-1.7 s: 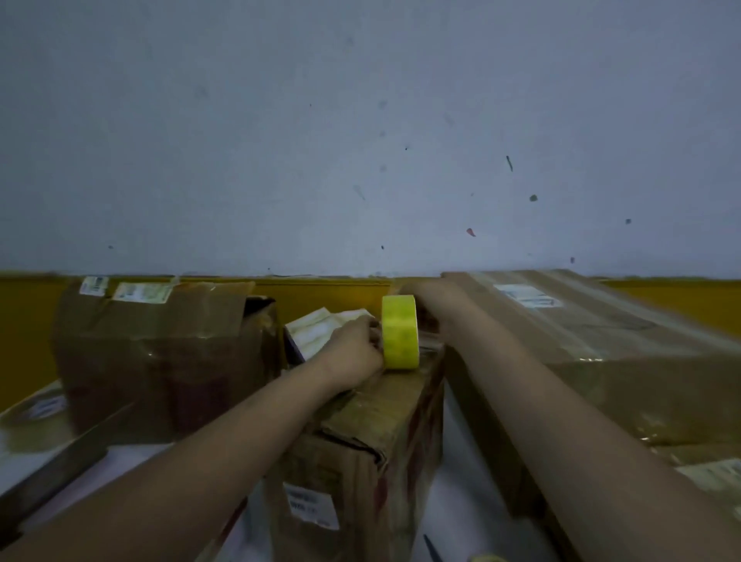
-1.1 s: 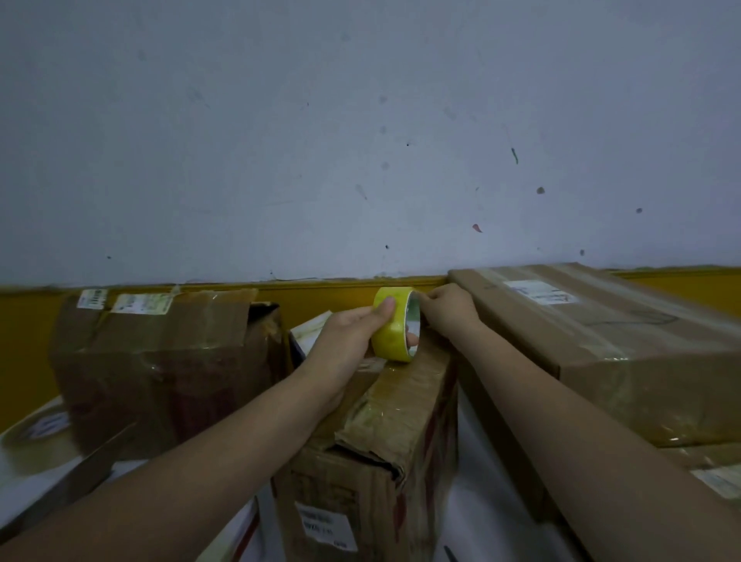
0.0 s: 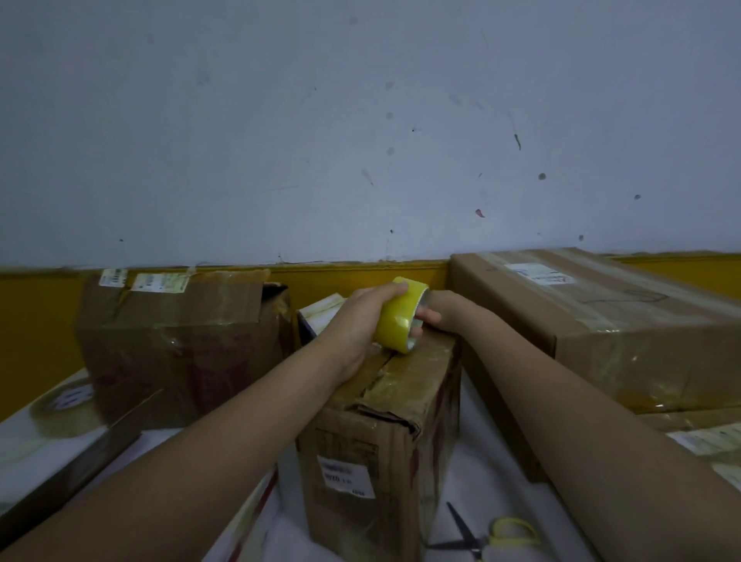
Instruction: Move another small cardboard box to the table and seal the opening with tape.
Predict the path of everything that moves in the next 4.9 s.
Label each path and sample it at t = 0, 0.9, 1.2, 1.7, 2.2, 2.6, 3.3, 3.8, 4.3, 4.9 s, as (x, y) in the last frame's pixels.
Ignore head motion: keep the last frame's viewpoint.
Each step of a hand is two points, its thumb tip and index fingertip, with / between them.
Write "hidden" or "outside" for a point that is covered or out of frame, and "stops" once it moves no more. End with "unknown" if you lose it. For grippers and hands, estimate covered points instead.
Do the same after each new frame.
small brown cardboard box with red print: (382, 429) (391, 431) (389, 422) (392, 422) (414, 442) (414, 442) (419, 453) stops
yellow tape roll: (401, 315) (317, 456) (311, 525) (333, 527) (431, 516) (430, 536) outside outside outside outside
yellow-handled scissors: (483, 543) (483, 543) (483, 543) (483, 543) (483, 543) (483, 543) (510, 555) outside outside (483, 513)
left hand: (401, 280)/(416, 298) (347, 370)/(353, 423) (351, 426)/(347, 482) (356, 437)/(369, 492) (433, 445)/(459, 480) (438, 468)/(438, 485) (432, 478)/(434, 472) (435, 485)/(448, 473) (429, 502)/(447, 506) (432, 533)/(445, 538)
right hand: (415, 309)/(419, 318) (409, 301)/(426, 313) (408, 300)/(425, 311) (376, 332)/(387, 308) (379, 416)/(374, 353) (380, 419)/(371, 360) outside/(534, 561) outside outside (485, 523)/(488, 541)

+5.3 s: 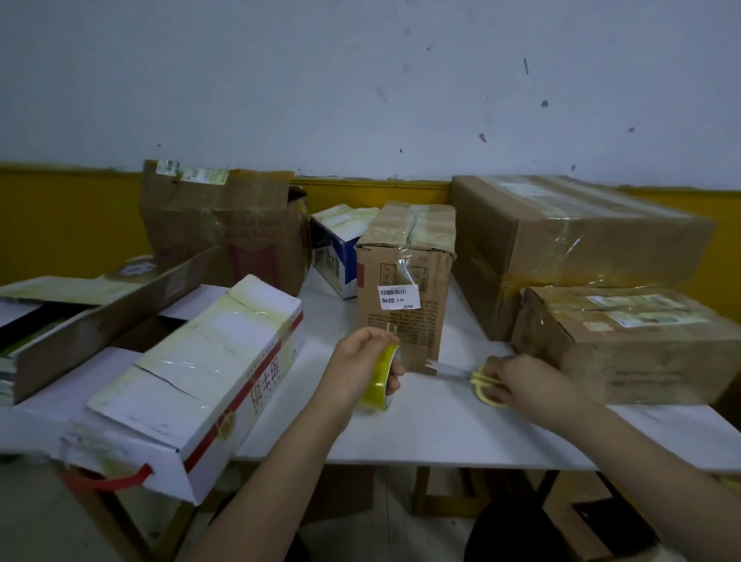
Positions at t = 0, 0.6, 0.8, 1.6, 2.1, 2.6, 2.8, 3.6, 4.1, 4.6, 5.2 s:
small brown cardboard box with red print: (406, 280) (405, 282) (403, 281) (405, 294) (405, 294) (405, 294) (405, 294) (404, 285) (411, 248) (419, 261) (413, 262)
yellow tape roll: (380, 374) (383, 350) (377, 354) (339, 460) (341, 499) (342, 487) stops
left hand: (388, 336)/(398, 340) (390, 312)/(401, 313) (382, 318)/(392, 317) (348, 417)/(347, 401) (350, 441)/(304, 406) (347, 423)/(275, 388) (376, 346)/(290, 298) (407, 232)/(394, 252) (407, 252)/(393, 230) (411, 211)/(409, 212) (412, 205)/(406, 207)
right hand: (486, 386)/(492, 389) (396, 258)/(395, 241) (396, 272)/(398, 232) (335, 396)/(336, 402) (333, 430)/(335, 432) (340, 413)/(358, 367) (380, 351)/(406, 300) (413, 227)/(425, 243) (422, 238)/(440, 219) (458, 209)/(459, 215) (462, 194)/(464, 207)

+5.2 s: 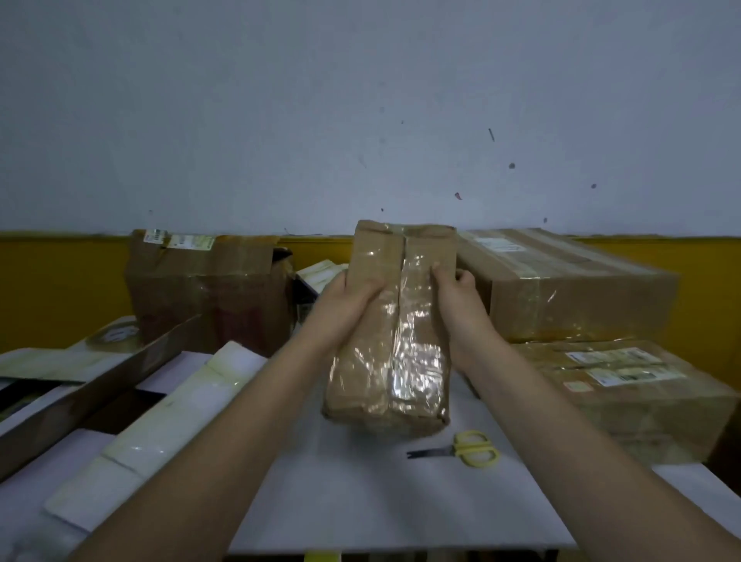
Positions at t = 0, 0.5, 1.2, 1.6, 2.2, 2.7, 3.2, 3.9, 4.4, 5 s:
small brown cardboard box with red print: (391, 327) (338, 387) (352, 377) (361, 367) (361, 367) (361, 367) (361, 367) (361, 367) (361, 367) (354, 366)
yellow tape roll: (323, 556) (323, 556) (323, 556) (323, 556) outside outside (395, 500) (451, 328) (458, 322) (452, 307)
left hand: (385, 277)/(381, 276) (344, 299)/(327, 302) (312, 297)/(328, 274) (298, 328)/(283, 290) (333, 524)/(310, 539) (344, 558)/outside (411, 449)/(403, 455) (409, 229)/(409, 260) (420, 261)/(413, 269) (411, 269)/(406, 276)
right hand: (433, 263)/(438, 272) (380, 308)/(369, 279) (347, 350)/(372, 312) (339, 398)/(377, 327) (367, 510)/(362, 484) (336, 510)/(351, 557) (401, 409)/(383, 413) (418, 266)/(405, 274) (423, 268)/(410, 279) (464, 273)/(443, 315)

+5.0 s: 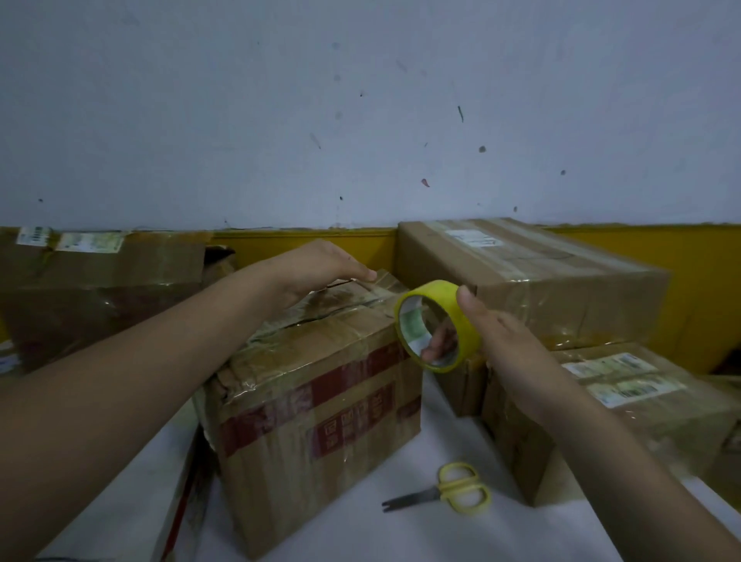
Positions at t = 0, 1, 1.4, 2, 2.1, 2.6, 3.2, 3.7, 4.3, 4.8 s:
small brown cardboard box with red print: (313, 406) (315, 413) (317, 412) (315, 405) (315, 404) (343, 422) (330, 470) (328, 459) (325, 458) (330, 466)
yellow tape roll: (437, 327) (429, 366) (422, 414) (412, 402) (411, 398) (405, 308) (348, 339) (463, 346) (448, 389) (437, 373)
left hand: (381, 275)/(375, 284) (396, 305)/(409, 293) (416, 336)/(408, 293) (394, 328)/(378, 275) (394, 325)/(378, 280) (333, 302)/(331, 329) (313, 338)/(303, 319) (323, 339)/(313, 320) (332, 347)/(317, 331) (405, 352)/(382, 330)
right hand: (455, 287)/(428, 340) (434, 331)/(430, 385) (423, 370)/(422, 432) (387, 344)/(433, 344) (395, 341)/(425, 348) (415, 326)/(416, 325) (365, 343)/(378, 362) (480, 329)/(458, 315) (467, 382)/(460, 350) (430, 399)/(435, 345)

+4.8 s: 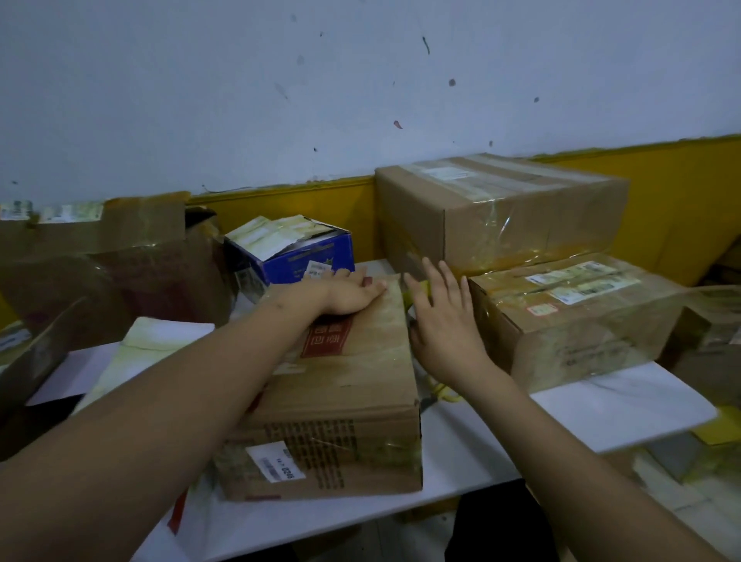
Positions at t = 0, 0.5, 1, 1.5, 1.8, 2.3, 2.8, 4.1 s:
small brown cardboard box with red print: (328, 388) (330, 388) (313, 387) (333, 352) (306, 360) (292, 359) (292, 357) (345, 354)
yellow tape roll: (415, 295) (434, 308) (406, 294) (316, 200) (268, 211) (324, 210) (380, 255) (306, 235)
left hand: (385, 281)/(364, 268) (412, 289)/(394, 282) (391, 270)/(367, 286) (296, 220)/(313, 232) (262, 232)/(271, 229) (248, 239)/(269, 234) (244, 237)/(270, 234) (279, 242)/(299, 272)
right hand: (410, 319)/(411, 271) (466, 326)/(449, 324) (392, 325)/(389, 346) (352, 240)/(357, 262) (266, 215)/(295, 180) (336, 186)/(325, 174) (382, 235)/(355, 226) (372, 271)/(390, 271)

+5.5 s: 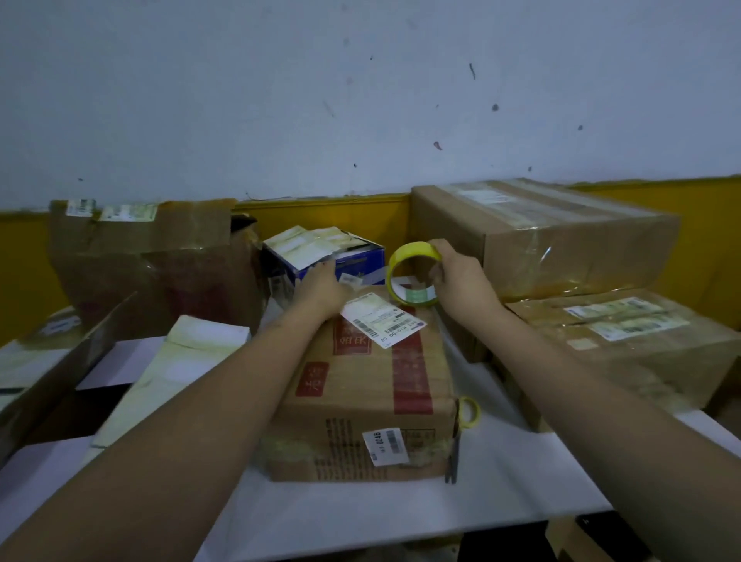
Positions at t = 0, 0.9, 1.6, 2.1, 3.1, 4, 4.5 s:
small brown cardboard box with red print: (365, 382) (327, 384) (336, 388) (340, 386) (324, 368) (314, 356) (308, 354)
yellow tape roll: (416, 273) (430, 306) (437, 312) (434, 309) (299, 225) (393, 270) (397, 277)
left hand: (358, 282)/(339, 269) (347, 292)/(332, 273) (410, 291)/(382, 286) (409, 292)/(387, 291) (281, 246)/(285, 253) (264, 243)/(264, 249) (348, 229)/(313, 217)
right hand: (442, 265)/(430, 246) (460, 303)/(446, 287) (421, 329)/(412, 351) (422, 332)/(413, 371) (299, 238)/(322, 231) (412, 252)/(408, 251) (415, 289)/(424, 308)

